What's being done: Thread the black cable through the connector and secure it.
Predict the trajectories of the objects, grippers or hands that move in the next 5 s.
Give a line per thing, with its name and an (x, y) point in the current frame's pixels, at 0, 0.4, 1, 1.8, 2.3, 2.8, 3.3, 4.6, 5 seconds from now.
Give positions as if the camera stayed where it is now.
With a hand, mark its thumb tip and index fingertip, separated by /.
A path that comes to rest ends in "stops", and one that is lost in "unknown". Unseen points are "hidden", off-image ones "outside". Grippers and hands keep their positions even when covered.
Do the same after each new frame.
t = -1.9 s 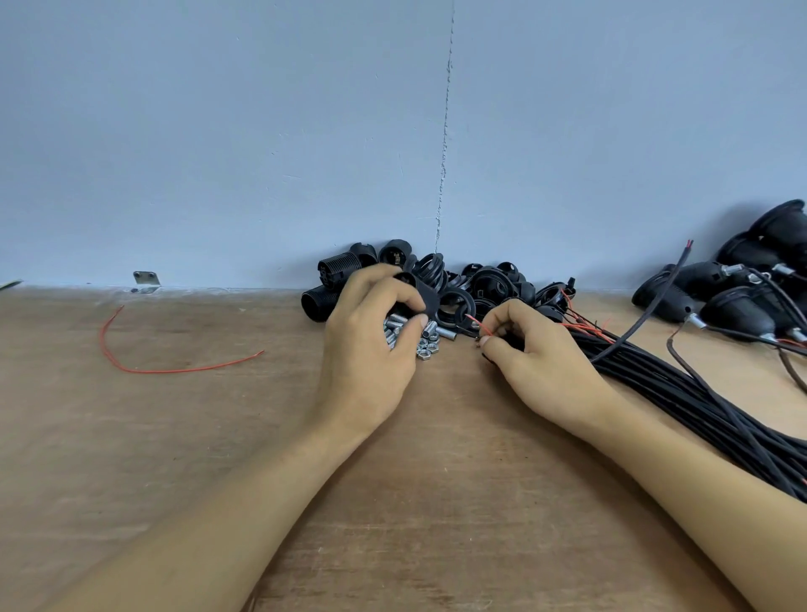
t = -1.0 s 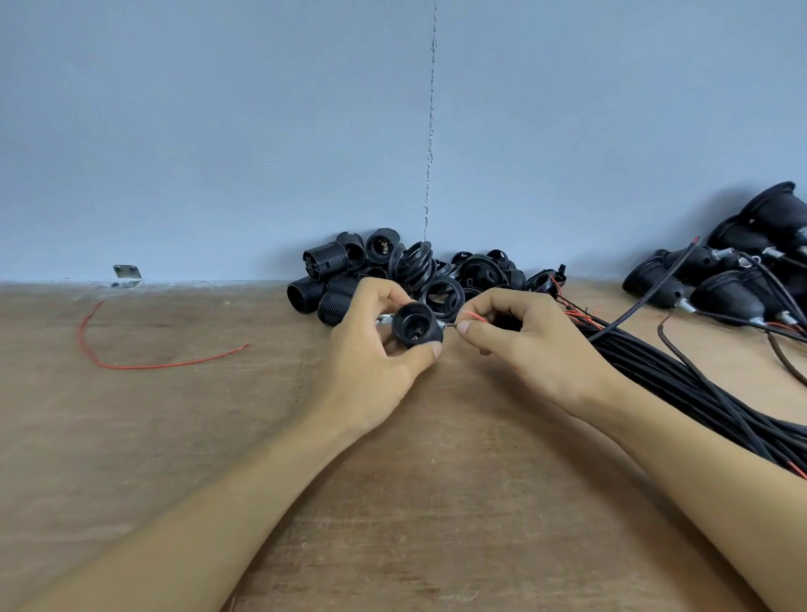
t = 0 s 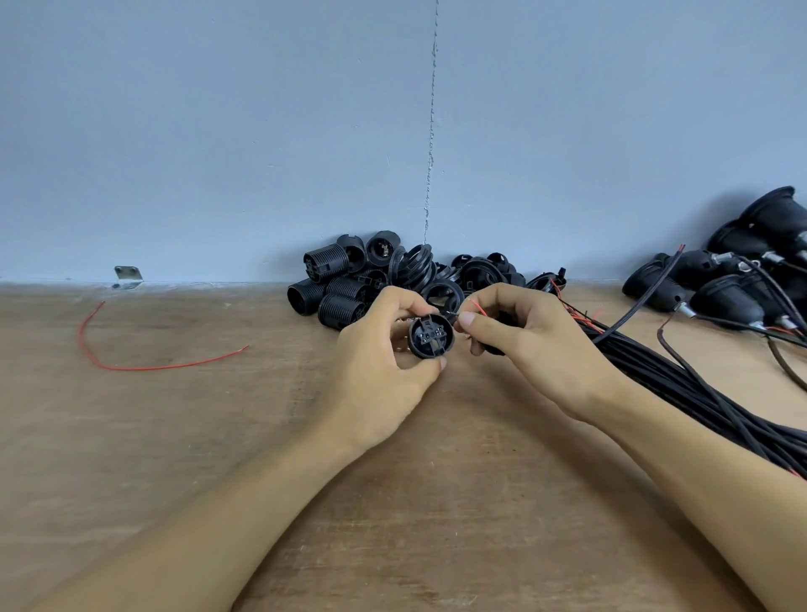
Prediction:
black threaded lamp socket body: (430, 336) (420, 332) (416, 333) (416, 333) (414, 336) (416, 340) (418, 339) (421, 354) (421, 354)
black cable with red and black wires: (627, 315) (627, 317) (626, 317) (623, 319) (606, 331) (604, 332) stops
black socket cap with metal stem: (503, 323) (506, 322) (506, 321) (503, 326) (493, 339) (489, 347) (489, 345) (489, 359) (486, 361)
left hand: (437, 359)/(430, 317) (428, 349)/(422, 311) (430, 350)/(419, 314) (422, 352)/(426, 312) (434, 345)/(432, 314) (444, 354)/(427, 328) (440, 352)/(417, 330) (444, 370)/(432, 344) (444, 373)/(440, 341)
right hand: (461, 316)/(460, 324) (456, 322)/(459, 329) (454, 322)/(457, 330) (452, 325)/(454, 334) (455, 330)/(453, 337) (452, 332)/(450, 334) (453, 331)/(453, 336) (452, 348)/(457, 353) (453, 348)/(457, 357)

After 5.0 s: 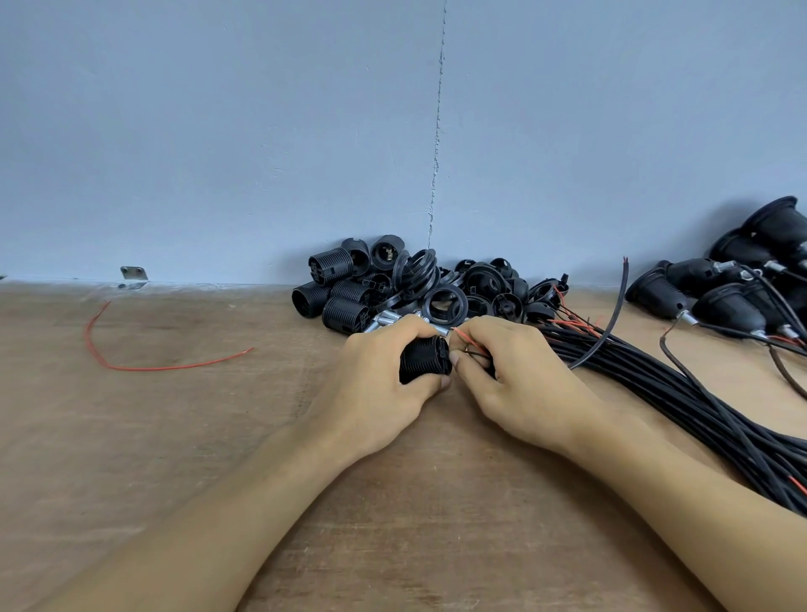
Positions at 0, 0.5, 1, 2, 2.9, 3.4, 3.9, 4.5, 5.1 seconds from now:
black socket cap with metal stem: (489, 366) (497, 354) (497, 358) (499, 365) (498, 363) (500, 359) (502, 356) (502, 358) (498, 365)
left hand: (448, 378)/(443, 345) (445, 372)/(436, 340) (449, 374)/(438, 343) (455, 380)/(445, 344) (446, 376)/(442, 345) (443, 375)/(441, 345) (439, 374)/(429, 337) (443, 373)/(436, 341) (448, 378)/(445, 346)

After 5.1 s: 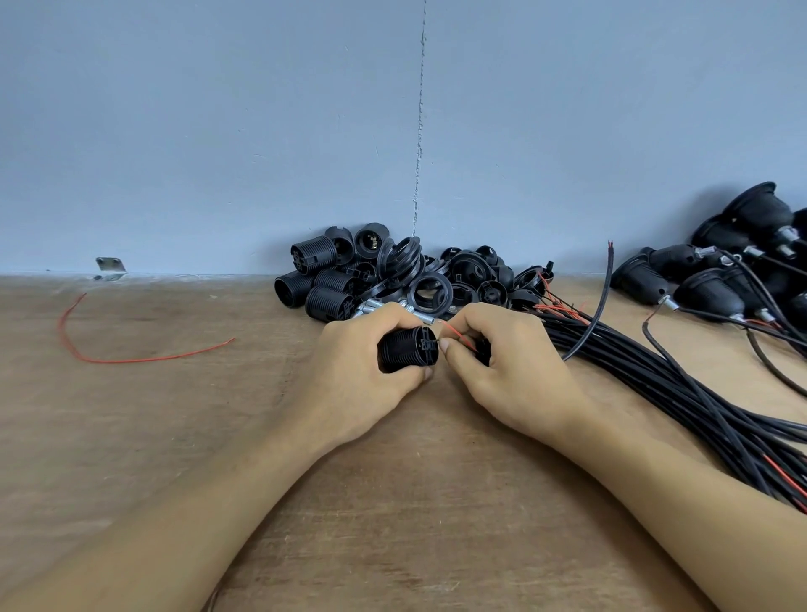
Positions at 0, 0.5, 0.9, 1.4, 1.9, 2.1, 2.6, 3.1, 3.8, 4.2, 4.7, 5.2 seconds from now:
black socket cap with metal stem: (482, 351) (480, 357) (480, 359) (485, 349) (484, 351) (484, 351) (483, 352) (483, 352) (476, 367) (473, 374) (473, 382) (472, 382)

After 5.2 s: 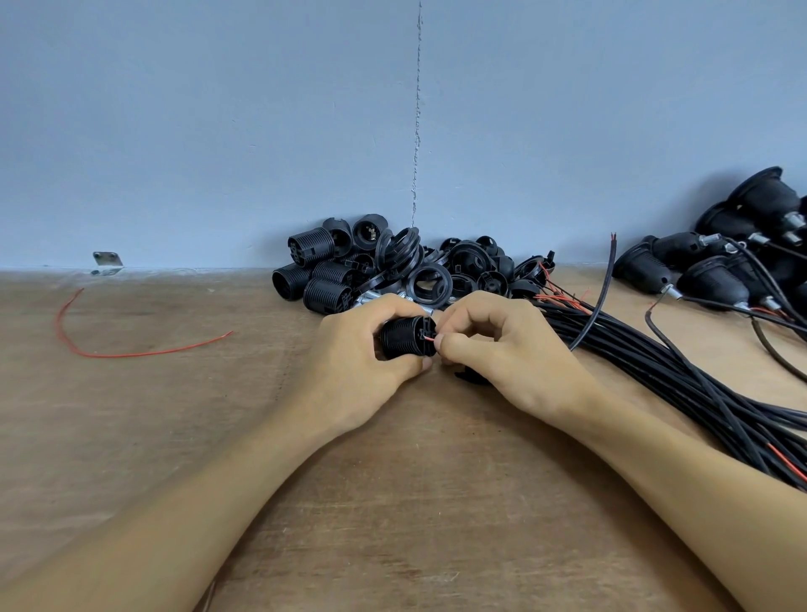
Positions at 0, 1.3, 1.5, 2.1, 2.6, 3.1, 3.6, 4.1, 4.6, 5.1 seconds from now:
black socket cap with metal stem: (472, 374) (467, 368) (466, 367) (467, 362) (474, 352) (468, 363) (475, 346) stops
left hand: (430, 361)/(432, 319) (439, 359)/(429, 342) (438, 358)/(429, 346) (440, 360)/(433, 348) (439, 362)/(435, 349) (431, 355)/(419, 348) (432, 354)/(416, 351) (429, 357)/(422, 348) (429, 361)/(420, 352) (428, 359)/(426, 343)
right hand: (441, 344)/(448, 352) (439, 336)/(444, 350) (439, 336)/(442, 348) (443, 337)/(449, 351) (441, 342)/(446, 355) (439, 336)/(435, 334) (436, 340)/(436, 351) stops

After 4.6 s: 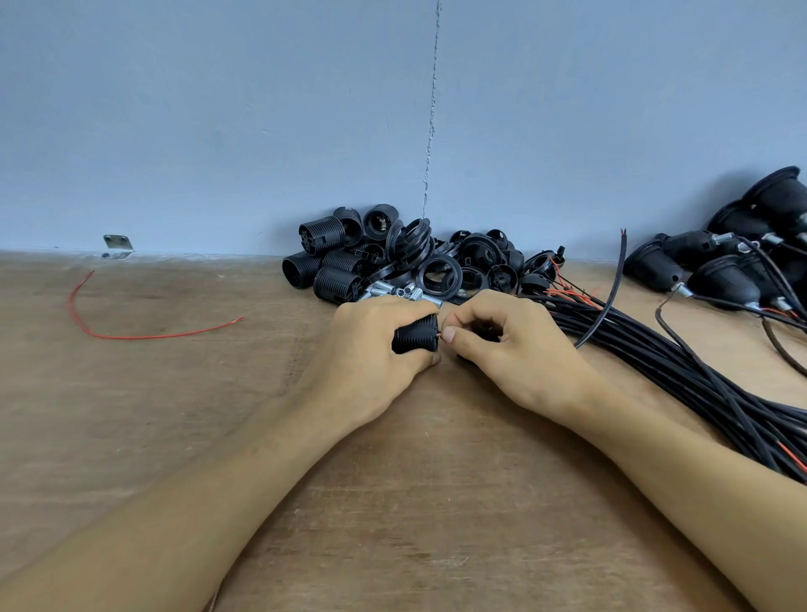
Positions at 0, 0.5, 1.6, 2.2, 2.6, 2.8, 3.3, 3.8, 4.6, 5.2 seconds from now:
black threaded lamp socket body: (416, 334) (418, 336) (428, 316) (422, 325) (416, 316) (415, 326) (410, 333) (421, 311) (445, 312) (449, 311)
black cable with red and black wires: (601, 317) (601, 318) (607, 309) (589, 330) (591, 326) (585, 330) (581, 327) (596, 316) (630, 323) (642, 319)
black socket cap with metal stem: (483, 333) (483, 333) (459, 330) (444, 334) (439, 323) (437, 331) (432, 337) (452, 318) (470, 320) (475, 317)
left hand: (438, 351)/(430, 342) (437, 350)/(436, 334) (426, 295)/(428, 271) (412, 300)/(427, 303) (425, 293)/(420, 305) (426, 301)/(419, 316) (424, 307)/(421, 321) (434, 316)/(427, 278) (440, 340)/(437, 319) (443, 333)/(431, 345)
right hand: (449, 334)/(448, 343) (446, 332)/(444, 339) (451, 343)/(448, 352) (429, 342)/(424, 328) (431, 338)/(426, 315) (428, 341)/(423, 319) (427, 347)/(410, 311) (437, 340)/(432, 298) (466, 299)/(463, 298) (455, 267)/(473, 290)

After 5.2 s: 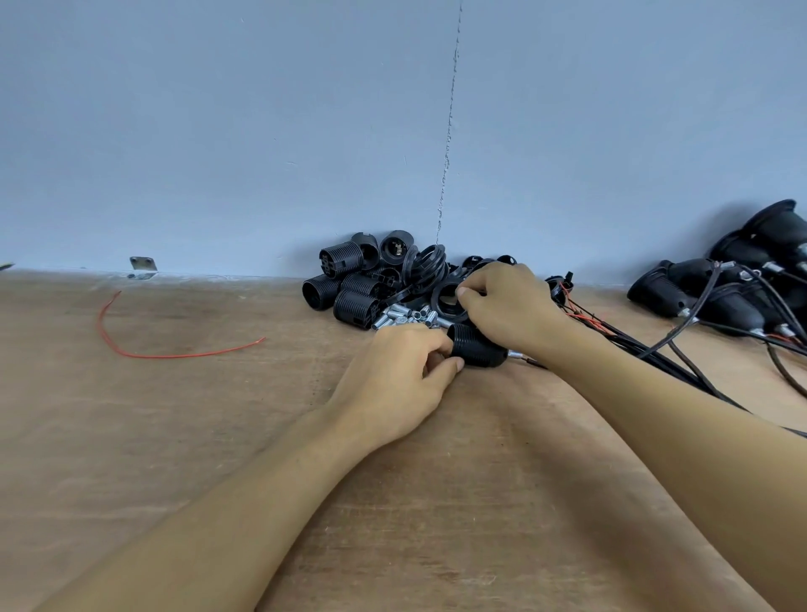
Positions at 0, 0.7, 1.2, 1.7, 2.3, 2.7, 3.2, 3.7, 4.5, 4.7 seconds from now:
black threaded lamp socket body: (470, 343) (470, 343) (470, 329) (456, 326) (461, 327) (468, 315) (461, 319) (464, 310) (460, 315) (472, 305)
black cable with red and black wires: (656, 347) (656, 347) (637, 350) (628, 349) (634, 349) (640, 348) (635, 351) (638, 349) stops
black socket cap with metal stem: (497, 351) (497, 351) (498, 334) (488, 334) (491, 338) (495, 327) (493, 330) (494, 322) (491, 327) (500, 317)
black plastic shade ring: (451, 298) (445, 290) (415, 315) (428, 321) (439, 320) (446, 308) (437, 311) (438, 301) (441, 307) (458, 295)
left hand: (461, 356)/(450, 368) (429, 310)/(436, 305) (414, 299)/(412, 316) (420, 305)/(432, 329) (430, 327)/(452, 286) (436, 324)/(452, 288) (428, 315)/(464, 284) (432, 314)/(447, 277) (430, 274)/(464, 278) (440, 282)/(474, 278)
right hand: (470, 292)/(489, 314) (465, 281)/(466, 272) (465, 339)/(469, 313) (466, 341)/(458, 301) (469, 345)/(461, 303) (472, 334)/(466, 297) (469, 335)/(464, 297) (473, 321)/(463, 294) (474, 322)/(462, 297) (483, 315)/(473, 287)

